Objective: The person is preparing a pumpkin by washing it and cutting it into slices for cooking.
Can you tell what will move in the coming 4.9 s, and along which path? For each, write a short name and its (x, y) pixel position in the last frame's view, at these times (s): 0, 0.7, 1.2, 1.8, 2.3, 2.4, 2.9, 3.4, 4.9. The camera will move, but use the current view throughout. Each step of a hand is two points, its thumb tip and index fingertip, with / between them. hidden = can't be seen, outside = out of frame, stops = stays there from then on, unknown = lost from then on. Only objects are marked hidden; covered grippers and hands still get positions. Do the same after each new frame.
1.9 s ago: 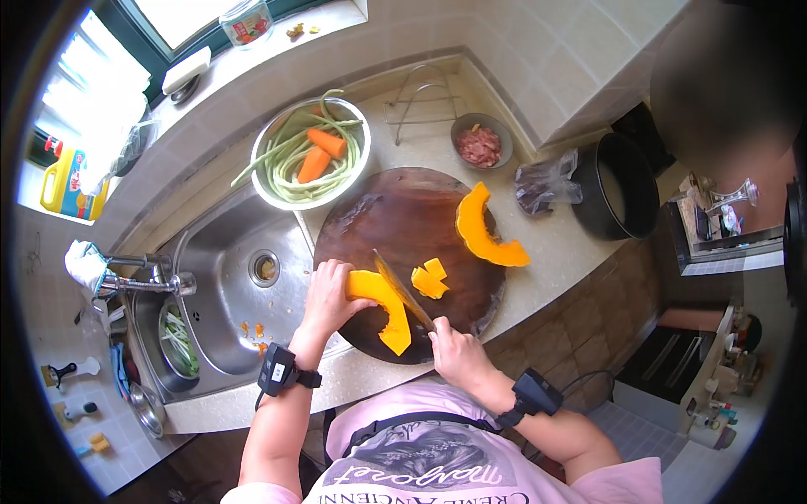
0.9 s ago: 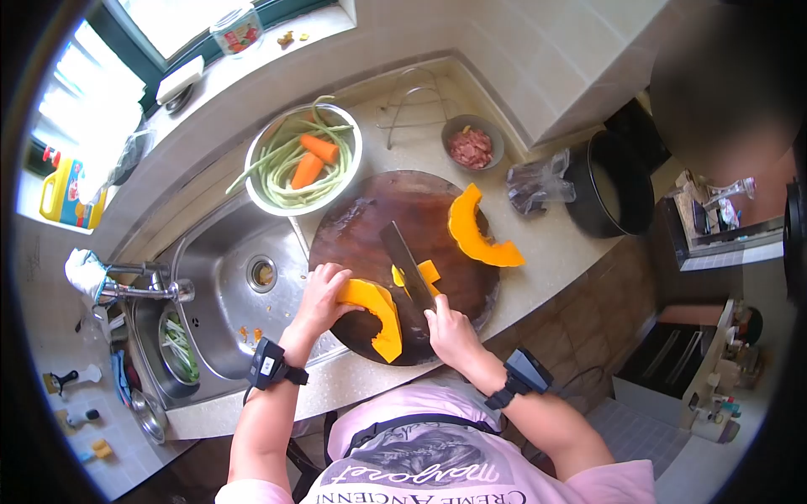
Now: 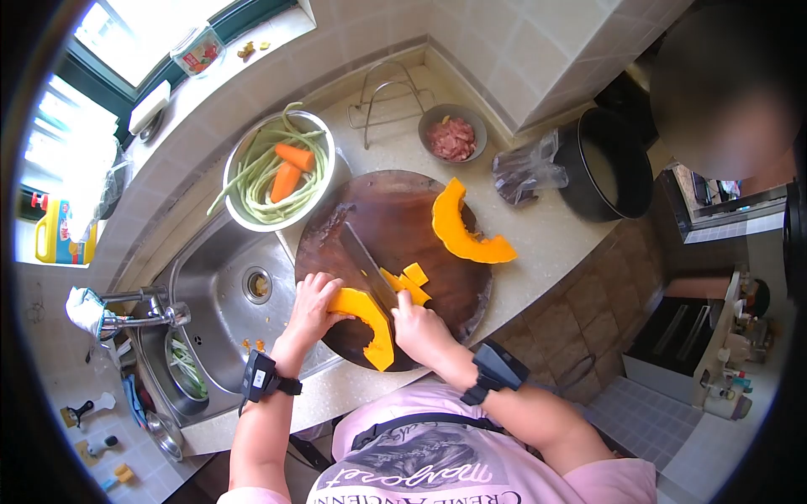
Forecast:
steel cleaver: (369, 266) (386, 294) (375, 291) (389, 263) (372, 295) (366, 296) (364, 299) (361, 293) (345, 267)
curved pumpkin wedge: (366, 309) (370, 310) (370, 311) (365, 315) (353, 319) (351, 315) (350, 316) hidden (356, 321)
left hand: (349, 315)/(344, 283) (393, 333)/(336, 290) (393, 328)/(338, 289) (382, 341)/(337, 291) (366, 344)/(333, 296) (370, 339)/(327, 297) (374, 336)/(326, 297) unknown
right hand: (395, 313)/(404, 304) (421, 340)/(426, 328) (414, 333)/(422, 327) (412, 309)/(420, 302) (413, 338)/(417, 327) (408, 341)/(412, 331) (401, 343)/(405, 332) (392, 340)/(400, 332) (377, 309)/(384, 299)

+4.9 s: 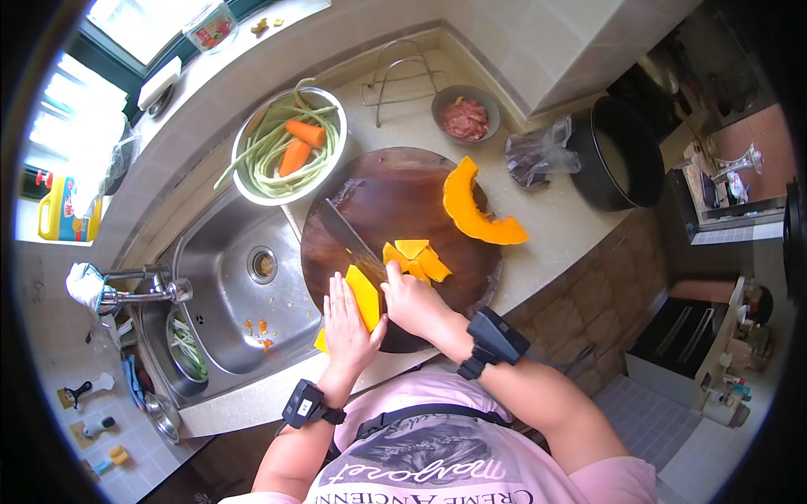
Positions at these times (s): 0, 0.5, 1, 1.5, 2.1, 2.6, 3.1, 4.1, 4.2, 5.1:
steel cleaver: (353, 242) (352, 248) (397, 274) (403, 272) (360, 261) (414, 263) (409, 278) (473, 278) (469, 277) (334, 377)
curved pumpkin wedge: (362, 299) (359, 299) (358, 298) (371, 305) (374, 306) (341, 302) (340, 282) (354, 219) stops
bunch of pumpkin peel pieces: (415, 261) (415, 261) (415, 261) (415, 261) (415, 261) (415, 261) (415, 261) (415, 261) (422, 260) (298, 341)
left hand: (383, 319)/(344, 281) (377, 316)/(342, 279) (377, 315)/(343, 278) (384, 328)/(359, 282) (385, 326)/(356, 283) (334, 322)/(332, 298) (347, 308)/(328, 276) (396, 260)/(387, 232) (427, 265)/(401, 231) (293, 346)/(262, 334)
right hand: (384, 287)/(392, 276) (382, 292)/(390, 282) (420, 324)/(426, 309) (437, 320)/(440, 307) (409, 303)/(409, 290) (437, 315)/(443, 301) (441, 332)/(438, 304) (490, 318)/(494, 328) (485, 317)/(487, 325) (350, 394)/(360, 397)

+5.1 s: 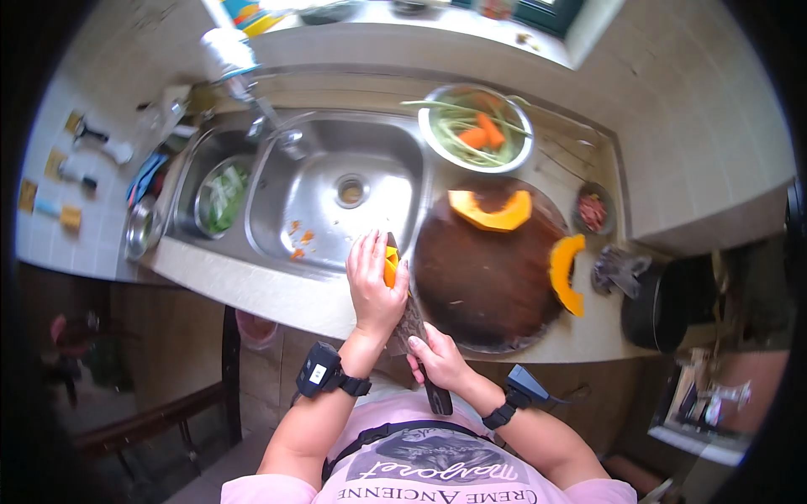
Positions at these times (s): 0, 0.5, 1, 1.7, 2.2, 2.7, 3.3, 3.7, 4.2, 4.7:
steel cleaver: (406, 315) (227, 349) (196, 329) (186, 314) (247, 266) (336, 220) (345, 209) (346, 196) (327, 168) (308, 179)
bunch of pumpkin peel pieces: (391, 266) (222, 325) (205, 313) hidden hidden hidden hidden hidden hidden hidden
left hand: (400, 264)/(383, 235) (211, 323)/(197, 311) (193, 309)/(187, 305) (176, 315)/(175, 312) (144, 240)/(157, 223) (239, 123)/(255, 121) (318, 137)/(337, 135) (325, 146)/(333, 146) (287, 153)/(280, 156) (256, 142)/(264, 141)
right hand: (410, 337)/(413, 346) (234, 366)/(240, 372) (202, 341)/(206, 347) (195, 327)/(198, 334) (254, 297)/(255, 298) (339, 251)/(340, 253) (334, 235)/(337, 236) (342, 222)/(342, 227) (328, 181)/(327, 186) (320, 213)/(321, 205)

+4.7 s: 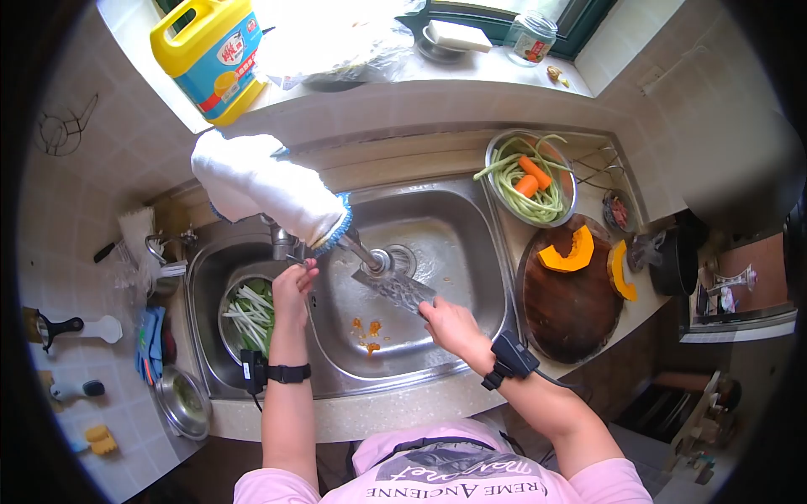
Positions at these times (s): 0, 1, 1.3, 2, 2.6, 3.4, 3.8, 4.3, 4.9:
steel cleaver: (395, 290) (544, 329) (586, 327) (624, 334) (616, 329) (616, 292) (615, 284) (604, 258) (621, 289)
curved pumpkin wedge: (617, 270) (617, 270) (617, 270) (615, 274) (601, 308) (589, 309) stops
chrome faucet handle: (295, 257) (295, 236) stops
left hand: (298, 266)/(306, 259) (378, 310)/(381, 294) (501, 291)/(507, 267) (617, 289)/(625, 279) (610, 323)/(612, 302) (601, 325)/(596, 306) (598, 327)/(598, 303) (597, 328)/(599, 304) (588, 342)/(596, 315)
right hand: (432, 322)/(427, 313) (564, 376)/(568, 361) (605, 361)/(608, 348) (631, 361)/(634, 350) (630, 359)/(632, 343) (622, 334)/(623, 327) (620, 320)/(624, 318) (608, 294)/(611, 293) (619, 323)/(619, 320)

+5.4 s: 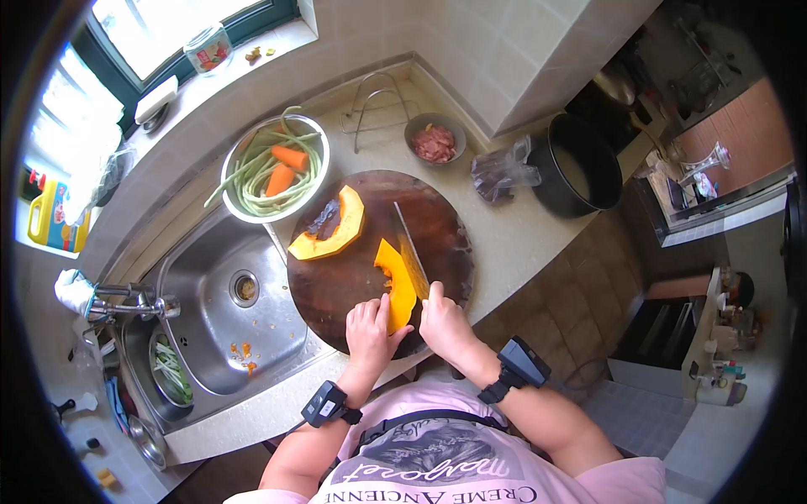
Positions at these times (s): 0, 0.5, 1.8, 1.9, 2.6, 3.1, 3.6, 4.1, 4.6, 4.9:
steel cleaver: (411, 251) (405, 228) (375, 280) (371, 281) (351, 272) (366, 282) (399, 283) (448, 251) (452, 291) (445, 287)
curved pumpkin wedge: (400, 290) (400, 290) (363, 295) (363, 295) (363, 297) (368, 295) (360, 296) stops
bunch of pumpkin peel strips: hidden hidden (411, 276) (411, 276) (411, 276) (411, 276) (411, 276) (411, 276) (428, 270) (415, 270)
left hand: (404, 329)/(387, 296) (403, 331)/(387, 296) (398, 327)/(360, 309) (397, 327)/(360, 309) (395, 329)/(363, 309) (401, 330)/(370, 312) (386, 322)/(362, 304) (378, 264)/(371, 249) (440, 282)/(412, 251) (421, 275)/(406, 251)
right hand: (423, 303)/(432, 297) (416, 275)/(427, 267) (420, 316)/(423, 308) (421, 318)/(422, 308) (397, 307)/(399, 290) (420, 318)/(417, 306) (454, 308)/(451, 296) (472, 296)/(473, 303) (474, 325)/(471, 327) (470, 323)/(470, 328)

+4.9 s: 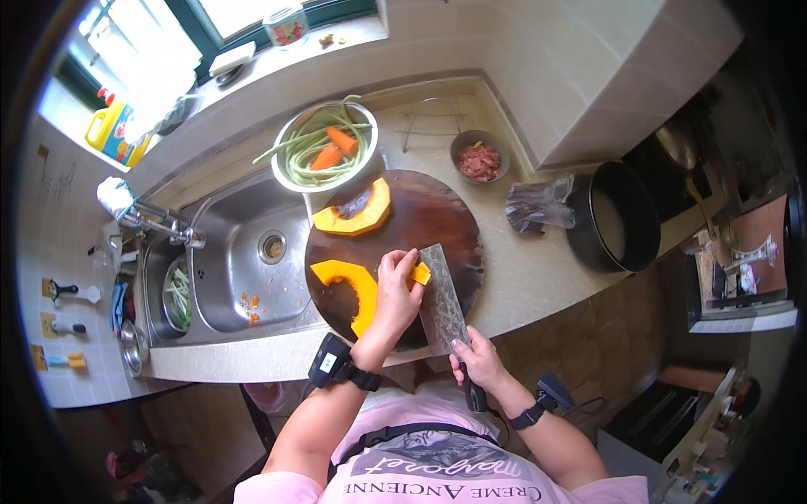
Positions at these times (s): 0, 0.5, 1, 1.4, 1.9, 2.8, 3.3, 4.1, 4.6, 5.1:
steel cleaver: (441, 299) (250, 374) (198, 431) (179, 419) (217, 348) (471, 269) (404, 268) (388, 271) (374, 252) (396, 269)
curved pumpkin wedge: (359, 282) (359, 282) (359, 282) (359, 282) (359, 282) (370, 290) (375, 286) (376, 284) (375, 284) hidden
bunch of pumpkin peel strips: (419, 273) (220, 361) (198, 423) (207, 411) hidden hidden hidden hidden hidden hidden
left hand: (422, 280)/(414, 253) (227, 362)/(212, 347) (198, 426)/(194, 417) (197, 416)/(193, 415) (168, 384)/(162, 376) (363, 297)/(373, 272) (368, 298)/(360, 271) (366, 295)/(358, 270) (363, 294)/(356, 270) unknown
right hand: (453, 341)/(453, 345) (280, 402)/(291, 405) (211, 441)/(219, 441) (193, 430)/(199, 428) (242, 389)/(245, 389) (485, 317)/(489, 324) (438, 319)/(442, 312) (433, 304)/(434, 299) (408, 286)/(415, 281) (420, 314)/(427, 309)

